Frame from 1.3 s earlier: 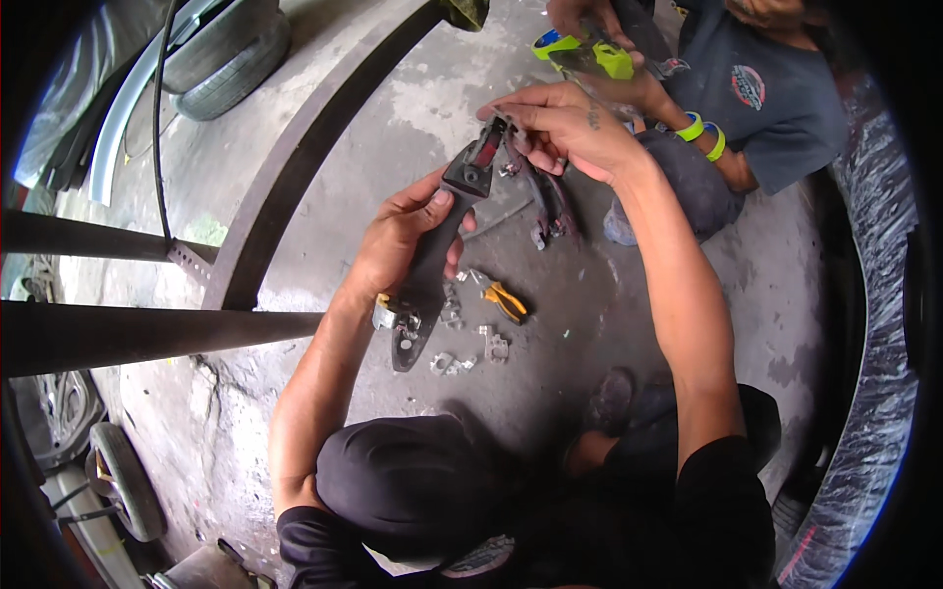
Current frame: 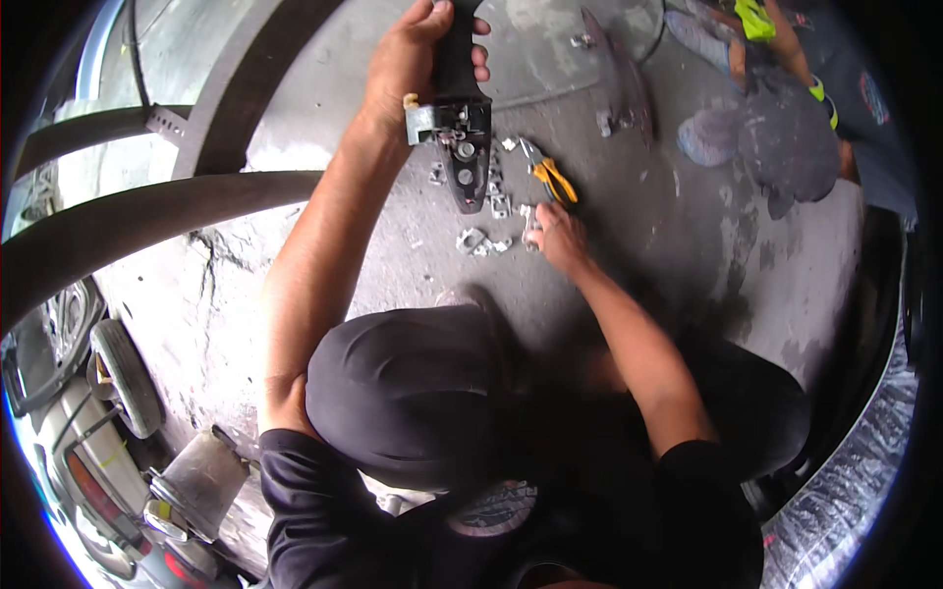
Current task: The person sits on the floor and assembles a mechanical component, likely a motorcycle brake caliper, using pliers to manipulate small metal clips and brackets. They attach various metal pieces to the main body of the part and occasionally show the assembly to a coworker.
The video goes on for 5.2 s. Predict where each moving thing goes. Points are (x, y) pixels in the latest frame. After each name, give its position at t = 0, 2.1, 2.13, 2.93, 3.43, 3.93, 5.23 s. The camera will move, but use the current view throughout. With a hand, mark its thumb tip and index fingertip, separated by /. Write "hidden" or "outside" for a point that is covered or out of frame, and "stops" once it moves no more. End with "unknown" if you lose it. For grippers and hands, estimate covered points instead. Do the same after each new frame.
black car door handle assembly: (457, 85) (436, 80) (438, 78) (441, 93) (464, 111) (465, 117) (444, 79)
left hand: (444, 5)/(468, 7) (415, 6)/(436, 2) (415, 6)/(436, 1) (410, 21)/(425, 18) (417, 11)/(437, 4) (418, 11)/(441, 12) (410, 15)/(431, 4)
right hand: (529, 236)/(537, 221) (510, 132)/(515, 121) (498, 137)/(506, 124) (475, 138)/(481, 131) (499, 125)/(502, 116) (486, 120)/(502, 118) (485, 135)/(492, 123)

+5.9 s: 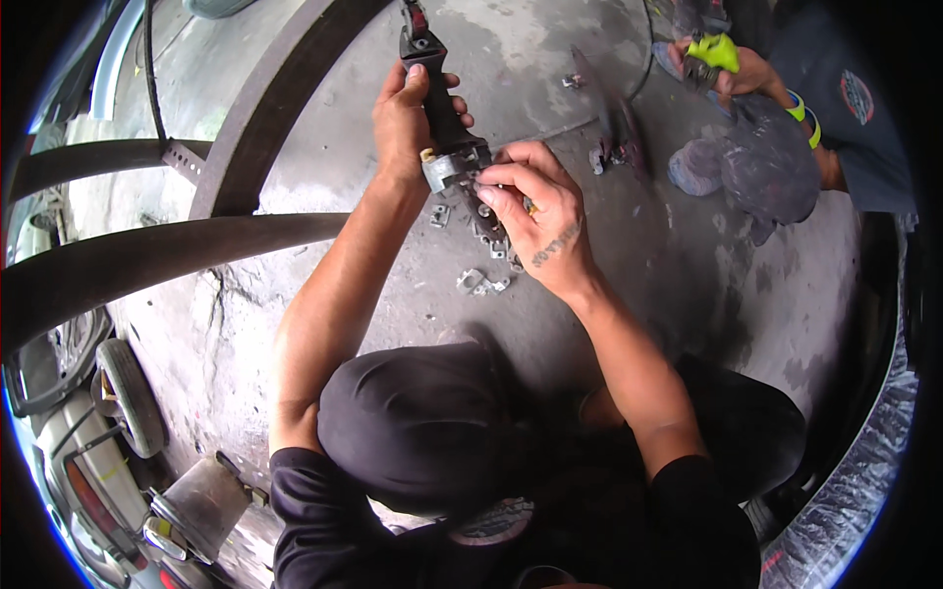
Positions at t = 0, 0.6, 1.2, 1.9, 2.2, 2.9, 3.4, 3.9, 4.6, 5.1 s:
black car door handle assembly: (446, 127) (444, 132) (447, 128) (441, 129) (443, 140) (471, 164) (465, 160) (505, 156) (611, 216) (669, 162)
silver metal bracket with holes: (479, 281) (479, 281) (479, 281) (479, 281) (479, 281) (479, 281) (479, 281) (479, 281) (487, 268) (469, 219)
left hand: (419, 67)/(436, 57) (415, 66)/(432, 60) (421, 66)/(429, 58) (419, 72)/(425, 61) (404, 62)/(420, 60) (414, 63)/(426, 52) (418, 67)/(431, 58) (441, 77)/(440, 79) (460, 288)/(478, 268) (466, 220)/(462, 218)
right hand: (483, 188)/(495, 177) (486, 187)/(495, 174) (490, 184)/(493, 172) (486, 191)/(494, 182) (482, 182)/(489, 173) (500, 169)/(499, 167) (536, 167)/(520, 164) (507, 195)/(513, 130) (639, 246)/(622, 204) (709, 214)/(687, 167)

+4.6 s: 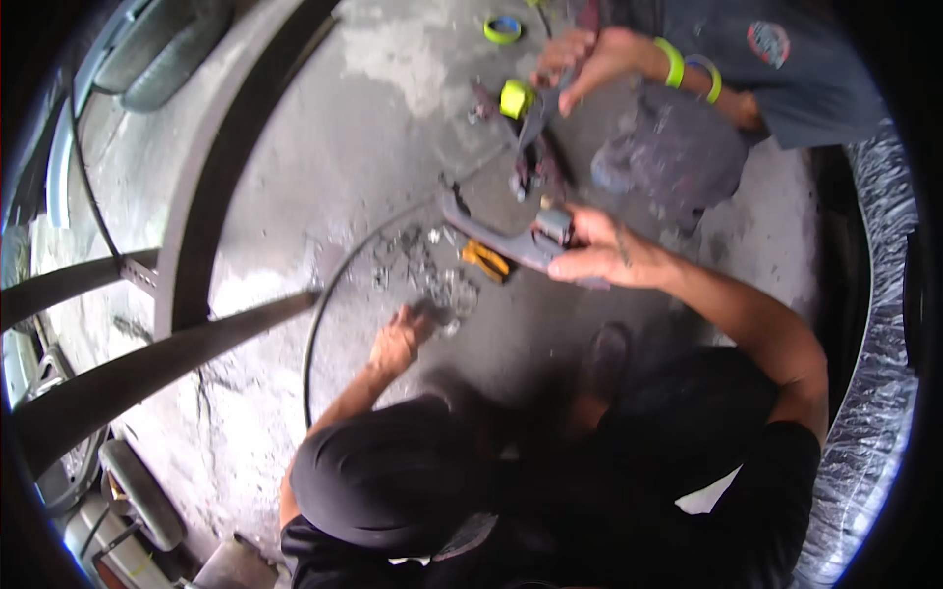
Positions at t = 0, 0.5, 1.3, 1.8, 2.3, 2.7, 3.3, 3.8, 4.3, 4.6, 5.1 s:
black car door handle assembly: (523, 249) (559, 187) (508, 196) (501, 205) (496, 193) (501, 198) (494, 198) (489, 182) (500, 117) (509, 83) (496, 23)
silver metal bracket with holes: (436, 315) (402, 277) hidden hidden hidden hidden hidden hidden hidden hidden hidden
left hand: (417, 339)/(429, 316) (402, 278)/(398, 276) unknown
right hand: (555, 271)/(533, 232) (609, 226)/(582, 183) (550, 227)/(529, 190) (541, 237)/(525, 202) (533, 229)/(506, 169) (541, 231)/(521, 176) (541, 234)/(518, 169) (551, 234)/(528, 171) (570, 198)/(553, 120) (575, 176)/(567, 94) (568, 131)/(569, 36)

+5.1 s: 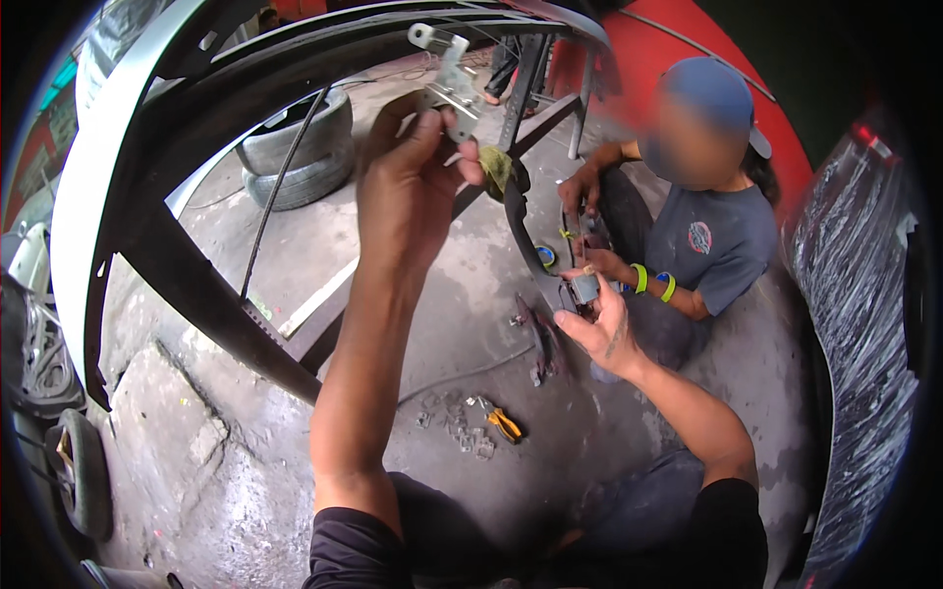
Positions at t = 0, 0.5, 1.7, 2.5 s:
black car door handle assembly: (539, 269) (584, 248) (559, 271) (556, 272)
silver metal bracket with holes: (451, 85) (481, 98) (450, 89) (475, 106)
left hand: (427, 109)/(434, 95) (453, 120)/(459, 106) (428, 125)/(431, 103) (437, 125)/(445, 99)
right hand: (560, 315)/(566, 275) (596, 287)/(602, 257) (575, 310)/(582, 277) (574, 311)/(581, 277)

